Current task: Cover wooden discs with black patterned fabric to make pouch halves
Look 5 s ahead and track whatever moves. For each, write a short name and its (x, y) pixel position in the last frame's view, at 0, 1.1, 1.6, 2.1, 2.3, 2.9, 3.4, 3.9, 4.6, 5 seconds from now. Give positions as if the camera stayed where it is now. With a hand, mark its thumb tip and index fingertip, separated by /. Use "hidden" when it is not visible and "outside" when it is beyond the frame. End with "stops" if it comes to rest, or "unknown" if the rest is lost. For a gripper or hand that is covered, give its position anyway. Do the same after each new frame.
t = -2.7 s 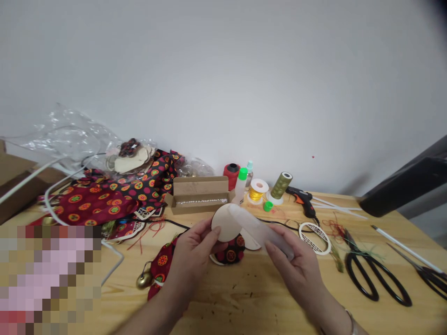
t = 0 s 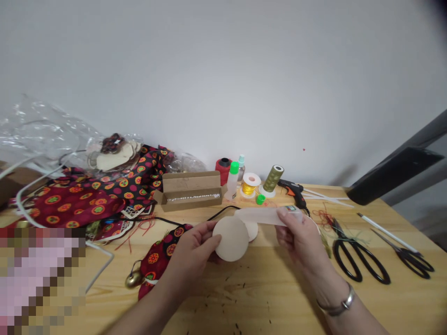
round wooden disc: (230, 238) (232, 238) (232, 237) (228, 233) (226, 231) (225, 231) (225, 230) (225, 230) (225, 230) (222, 228)
translucent uncapped glue bottle: (268, 216) (269, 215) (273, 213) (270, 215) (269, 216) (269, 218) (271, 216) (279, 212) (276, 215) (267, 219)
left hand: (228, 236)/(225, 225) (227, 234)/(226, 225) (227, 235)/(225, 227) (225, 234)/(220, 223) (224, 231)/(218, 221) (222, 232)/(216, 222) (221, 232)/(216, 222) (221, 233)/(217, 221) (222, 234)/(221, 221) (217, 232)/(217, 220)
right hand: (279, 209)/(289, 226) (279, 206)/(287, 222) (283, 203)/(285, 221) (281, 204)/(283, 215) (282, 205)/(284, 217) (280, 207)/(287, 223) (283, 206)/(288, 221) (292, 205)/(295, 221) (289, 206)/(292, 221) (278, 208)/(285, 220)

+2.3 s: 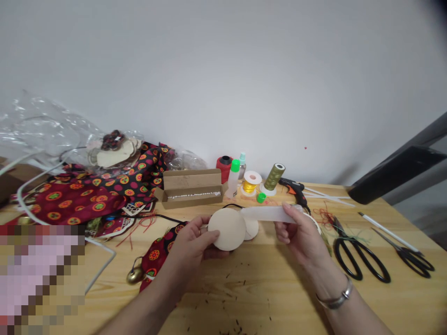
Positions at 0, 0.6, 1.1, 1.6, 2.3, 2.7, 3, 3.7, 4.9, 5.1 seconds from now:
translucent uncapped glue bottle: (270, 214) (270, 215) (272, 214) (281, 210) (277, 213) (268, 217) (267, 219) (270, 223) (280, 214) (299, 204)
right hand: (283, 203)/(285, 215) (281, 205)/(288, 221) (285, 204)/(289, 219) (294, 203)/(296, 219) (290, 204)/(293, 219) (279, 206)/(286, 218) (277, 206)/(283, 219) (272, 217)/(283, 226) (291, 207)/(287, 219) (313, 205)/(302, 205)

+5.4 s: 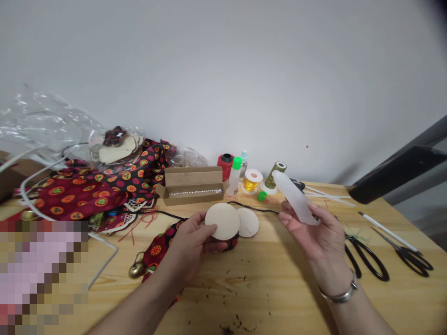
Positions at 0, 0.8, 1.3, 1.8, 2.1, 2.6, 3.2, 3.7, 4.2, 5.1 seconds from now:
round wooden disc: (222, 221) (224, 224) (224, 223) (222, 222) (222, 222) (232, 235) (219, 214) (218, 211) (219, 212) (221, 213)
translucent uncapped glue bottle: (295, 198) (286, 193) (269, 211) (265, 218) (264, 218) (298, 197) (270, 215) (253, 234) (255, 234) (251, 237)
left hand: (219, 226)/(218, 215) (221, 226)/(220, 215) (221, 226)/(220, 215) (222, 225)/(217, 215) (222, 226)/(216, 214) (234, 237)/(229, 224) (216, 221)/(215, 215) (218, 217)/(213, 211) (218, 217)/(215, 212) (220, 219)/(217, 215)
right hand: (308, 204)/(303, 196) (302, 201)/(291, 195) (279, 216)/(269, 209) (266, 223)/(267, 215) (266, 223)/(266, 217) (310, 200)/(287, 198) (276, 223)/(261, 210) (256, 241)/(251, 232) (259, 239)/(253, 233) (257, 243)/(248, 228)

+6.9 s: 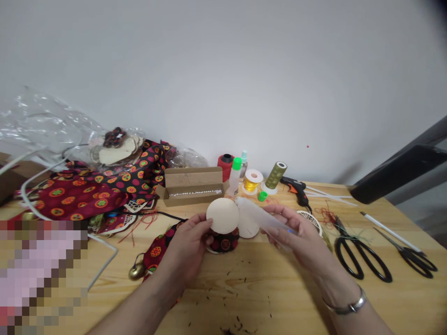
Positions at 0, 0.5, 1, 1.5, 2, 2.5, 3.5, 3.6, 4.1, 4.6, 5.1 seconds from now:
round wooden disc: (223, 216) (230, 215) (231, 215) (231, 214) (231, 215) (231, 215) (223, 207) (224, 207) (248, 240) (254, 275) (254, 281)
translucent uncapped glue bottle: (264, 219) (259, 230) (256, 233) (257, 235) (257, 236) (258, 236) (265, 223) (268, 222) (286, 197) (305, 191) (292, 189)
left hand: (218, 219)/(219, 219) (224, 221)/(226, 216) (226, 222)/(228, 218) (228, 221)/(230, 218) (227, 223)/(229, 220) (227, 222)/(229, 219) (219, 216)/(219, 213) (219, 217)/(219, 214) (239, 243)/(244, 240) (246, 274)/(257, 274) (241, 277)/(256, 279)
right hand: (267, 228)/(263, 213) (261, 238)/(258, 225) (261, 241)/(255, 230) (260, 243)/(253, 230) (260, 244)/(255, 230) (261, 244)/(255, 230) (270, 232)/(265, 225) (271, 229)/(267, 223) (290, 205)/(289, 196) (289, 197)/(290, 195) (283, 193)/(286, 195)

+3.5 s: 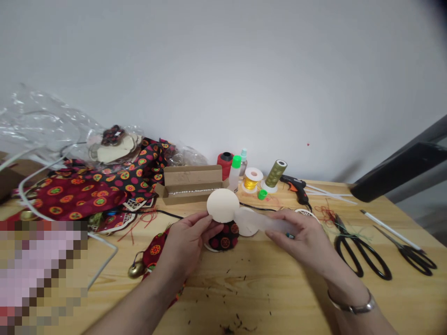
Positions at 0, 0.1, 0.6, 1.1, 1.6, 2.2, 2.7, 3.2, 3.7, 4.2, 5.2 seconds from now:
round wooden disc: (223, 206) (224, 206) (248, 239) (255, 273) (253, 279) (254, 280) (254, 289) (249, 285) stops
translucent uncapped glue bottle: (265, 221) (268, 220) (286, 195) (305, 189) (292, 187) stops
black patterned fabric circle: (223, 236) (223, 236) (223, 236) (223, 236) (223, 236) (223, 236) (219, 233) (225, 218) (251, 246) (263, 282) (256, 284)
left hand: (218, 214)/(218, 211) (218, 216)/(219, 212) (238, 241)/(244, 238) (245, 272)/(256, 272) (241, 275)/(256, 277) (239, 276)/(252, 283) (238, 285)/(249, 297) (234, 276)/(239, 295) (236, 233)/(234, 227) (256, 271)/(256, 273) (237, 284)/(241, 294)
right hand: (270, 230)/(265, 223) (271, 227)/(267, 221) (290, 203)/(289, 194) (289, 195)/(290, 193) (283, 191)/(286, 194) (290, 204)/(289, 205) (232, 222)/(229, 223) (236, 215)/(237, 217) (265, 233)/(265, 228) (272, 259)/(255, 242) (265, 273)/(262, 282)

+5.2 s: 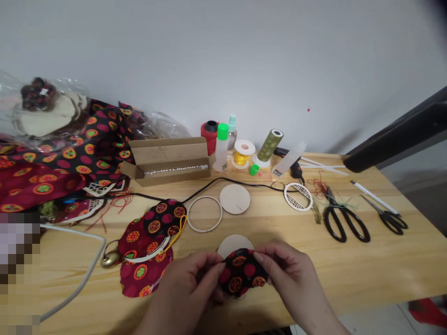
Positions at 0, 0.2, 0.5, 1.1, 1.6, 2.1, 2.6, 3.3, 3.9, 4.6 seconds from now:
black patterned fabric circle: (243, 272) (241, 268) (238, 262) (238, 259) stops
left hand: (224, 265)/(228, 271) (222, 261)/(226, 273) (219, 255)/(222, 265) (217, 253)/(217, 267) (216, 251)/(216, 264) (217, 252)/(217, 263) (219, 258)/(224, 259) (223, 284)/(228, 260) (220, 276)/(227, 259) (217, 285)/(226, 276)
right hand: (254, 252)/(250, 259) (251, 248)/(249, 254) (249, 245)/(246, 249) (248, 238)/(245, 245) (247, 238)/(244, 244) (247, 238)/(247, 245) (250, 241)/(251, 244) (254, 283)/(245, 259) (242, 291)/(241, 243) (239, 298)/(239, 258)

